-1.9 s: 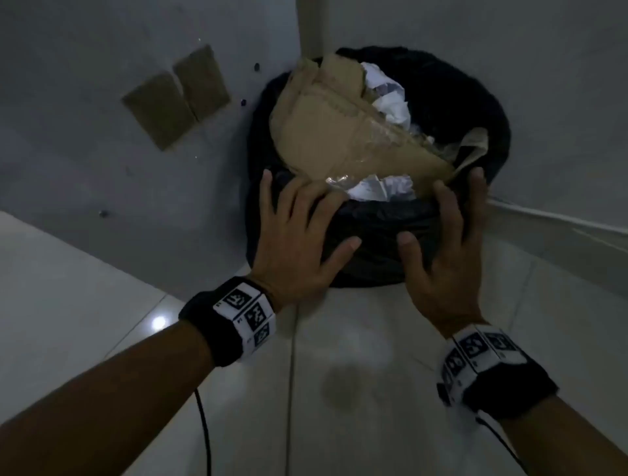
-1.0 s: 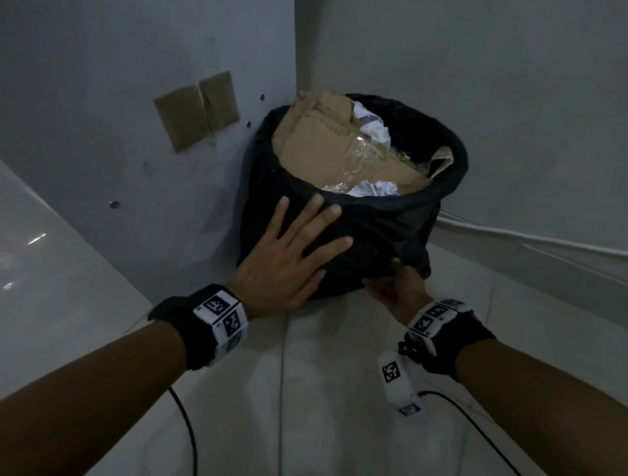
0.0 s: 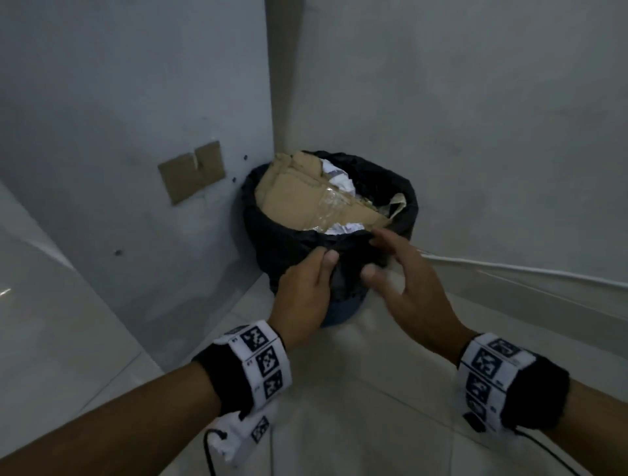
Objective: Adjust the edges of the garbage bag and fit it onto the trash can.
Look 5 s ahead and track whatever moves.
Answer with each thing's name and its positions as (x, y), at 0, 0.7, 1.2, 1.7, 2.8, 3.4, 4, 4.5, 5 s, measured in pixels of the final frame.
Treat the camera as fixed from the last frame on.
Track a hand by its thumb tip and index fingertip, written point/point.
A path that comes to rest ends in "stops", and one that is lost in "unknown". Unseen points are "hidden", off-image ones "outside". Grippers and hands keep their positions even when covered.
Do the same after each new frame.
black garbage bag: (329, 240) (333, 219) (335, 214) (334, 217) (328, 219) (328, 216) (327, 221) (328, 225) (320, 217)
blue plastic mesh trash can: (339, 310) (339, 310) (339, 310) (339, 310) (326, 277) (326, 286) (336, 285) (340, 306) (333, 285)
left hand: (335, 249)/(328, 275) (337, 209)/(342, 212) (357, 222)/(352, 230) (349, 232)/(346, 242) (305, 230)/(293, 248) (337, 241)/(325, 258) (348, 237)/(344, 227) (358, 253)/(363, 226) (318, 214)/(301, 249)
right hand: (361, 266)/(367, 229) (344, 258)/(352, 238) (380, 219)/(381, 215) (423, 215)/(425, 225) (371, 236)/(377, 234) (345, 280)/(359, 257) (410, 207)/(420, 209) (409, 219)/(385, 239) (361, 231)/(364, 194)

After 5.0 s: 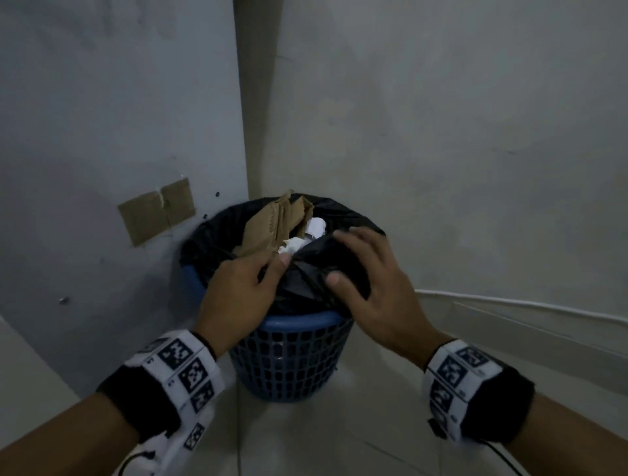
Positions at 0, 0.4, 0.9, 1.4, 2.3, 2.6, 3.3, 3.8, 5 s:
black garbage bag: (289, 257) (286, 255) (286, 263) (279, 261) (280, 264) (290, 272) (288, 271) (283, 268) (282, 268)
blue plastic mesh trash can: (289, 348) (276, 349) (284, 364) (274, 355) (286, 372) (288, 378) (285, 367) (277, 361) (285, 366)
left hand: (287, 255)/(270, 291) (280, 246)/(285, 243) (339, 311)/(315, 295) (307, 293)/(280, 310) (325, 283)/(317, 258) (336, 309)/(287, 330) (303, 297)/(298, 282) (276, 283)/(256, 314) (302, 296)/(263, 325)
right hand: (332, 271)/(334, 232) (312, 284)/(310, 285) (377, 262)/(367, 270) (368, 226)/(367, 229) (350, 269)/(351, 270) (388, 255)/(392, 261) (376, 269)/(352, 285) (338, 231)/(343, 213) (396, 259)/(386, 288)

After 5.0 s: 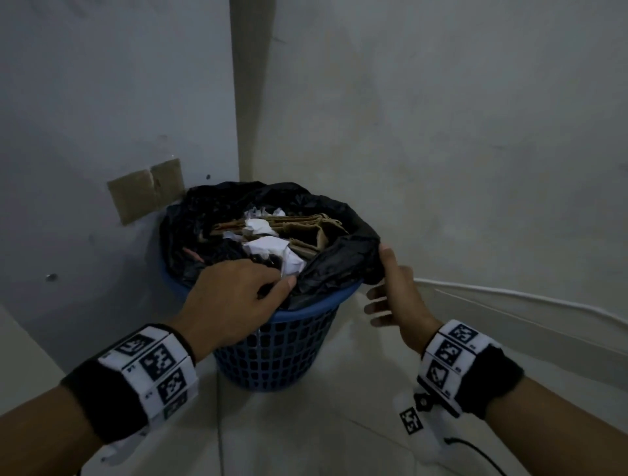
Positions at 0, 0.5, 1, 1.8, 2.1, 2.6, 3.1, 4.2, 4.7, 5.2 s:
black garbage bag: (273, 250) (267, 248) (262, 245) (270, 246) (265, 240) (270, 217) (283, 231) (283, 239) (283, 236) (288, 238)
blue plastic mesh trash can: (275, 342) (260, 336) (256, 337) (272, 348) (267, 328) stops
left hand: (292, 276)/(254, 303) (262, 273)/(228, 304) (217, 242)/(231, 241) (277, 289)/(249, 317) (223, 273)/(222, 274) (325, 254)/(326, 248) (299, 245)/(294, 256) (260, 237)/(270, 221) (272, 215)/(285, 212) (274, 252)/(278, 248)
right hand: (383, 244)/(373, 273) (367, 223)/(379, 242) (313, 251)/(324, 270) (380, 225)/(379, 230) (331, 237)/(326, 228) (347, 231)/(345, 229) (387, 219)/(384, 228) (376, 225)/(378, 206) (347, 231)/(343, 216) (388, 221)/(393, 252)

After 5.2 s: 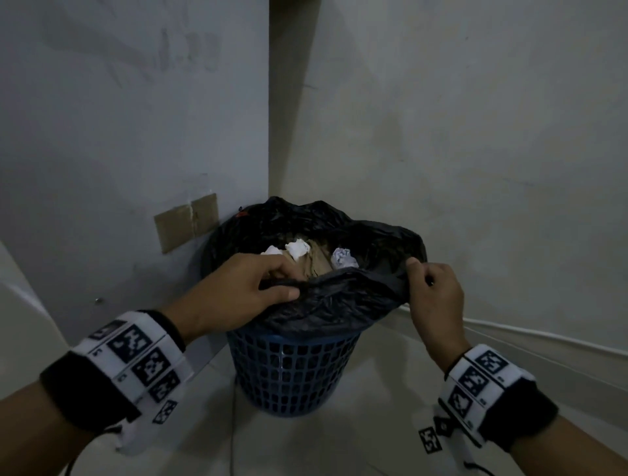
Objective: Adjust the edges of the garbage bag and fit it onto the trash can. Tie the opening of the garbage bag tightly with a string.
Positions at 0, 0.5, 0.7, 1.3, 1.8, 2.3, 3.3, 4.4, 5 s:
black garbage bag: (314, 273) (313, 268) (313, 267) (299, 261) (277, 270) (272, 276) (293, 287) (292, 281) (275, 288)
red drawstring: hidden hidden hidden hidden hidden hidden hidden (410, 303) (391, 396)
left hand: (300, 287)/(305, 283) (285, 239)/(304, 243) (284, 240)/(299, 258) (299, 249)/(312, 248) (330, 321)/(299, 287) (237, 274)/(251, 276) (330, 257)/(314, 262) (339, 286)/(325, 294) (247, 262)/(259, 263)
right hand: (413, 258)/(419, 290) (400, 261)/(409, 295) (405, 257)/(408, 288) (321, 303)/(315, 287) (364, 279)/(361, 273) (322, 301)/(319, 290) (369, 239)/(367, 274) (459, 253)/(479, 272) (317, 282)/(312, 245)

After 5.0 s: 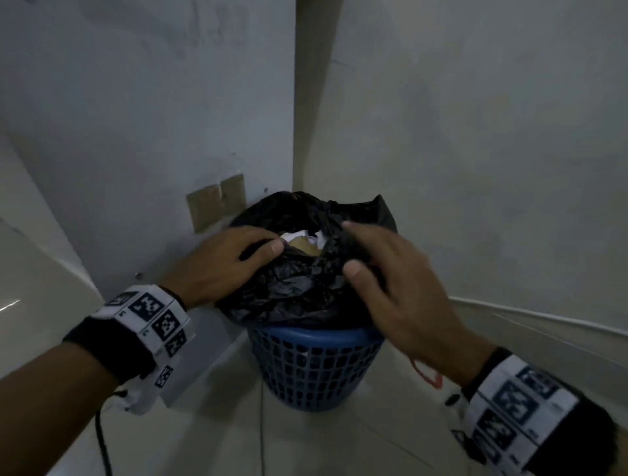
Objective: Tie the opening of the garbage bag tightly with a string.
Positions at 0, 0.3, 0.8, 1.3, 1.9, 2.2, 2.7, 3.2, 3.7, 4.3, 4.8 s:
black garbage bag: (306, 265) (308, 265) (339, 294) (335, 291) (322, 291) (321, 295) (327, 295) (332, 296) (335, 289) (349, 289) (375, 291)
red drawstring: (427, 373) (427, 373) hidden hidden hidden hidden (268, 209) (323, 172) (264, 180) (357, 168) (417, 187)
left hand: (279, 240)/(288, 242) (279, 273)/(268, 283) (286, 221)/(274, 213) (281, 216)/(277, 223) (289, 194)/(295, 192) (294, 198)/(301, 209) (233, 175)/(238, 187) (315, 197)/(326, 212) (257, 177)/(274, 187) (330, 184)/(344, 205) (373, 179)/(387, 192)
right hand: (352, 258)/(345, 223) (327, 291)/(330, 285) (375, 240)/(368, 258) (334, 234)/(338, 236) (281, 239)/(287, 216) (268, 230)/(288, 226) (302, 245)/(325, 262) (297, 230)/(325, 254) (299, 268)/(316, 276) (421, 260)/(406, 253) (431, 213)/(431, 218)

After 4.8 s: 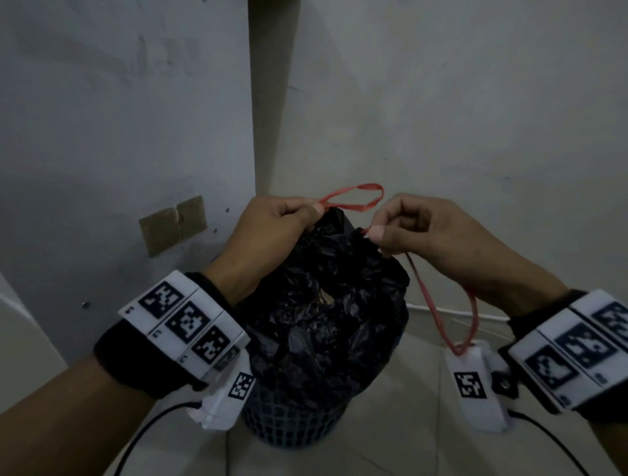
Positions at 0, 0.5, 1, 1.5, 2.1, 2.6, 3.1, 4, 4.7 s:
black garbage bag: (324, 309) (321, 313) (313, 320) (304, 323) (306, 311) (310, 314) (309, 313) (295, 291) (295, 282)
red drawstring: (358, 208) (325, 192) (306, 196) (275, 185) (318, 201) (322, 206) (307, 242) (261, 224) (270, 253)
left hand: (319, 201)/(332, 212) (342, 214)/(339, 245) (321, 209)/(330, 233) (290, 199)/(307, 219) (304, 234)/(321, 228) (300, 246)/(312, 201) (312, 259)/(313, 252) (201, 193)/(194, 209) (189, 177)/(227, 196)
right hand: (370, 232)/(372, 236) (352, 229)/(325, 200) (309, 237)/(312, 186) (302, 219)/(298, 216) (335, 214)/(334, 237) (327, 226)/(346, 245) (310, 238)/(308, 262) (383, 229)/(400, 263) (398, 218)/(390, 244)

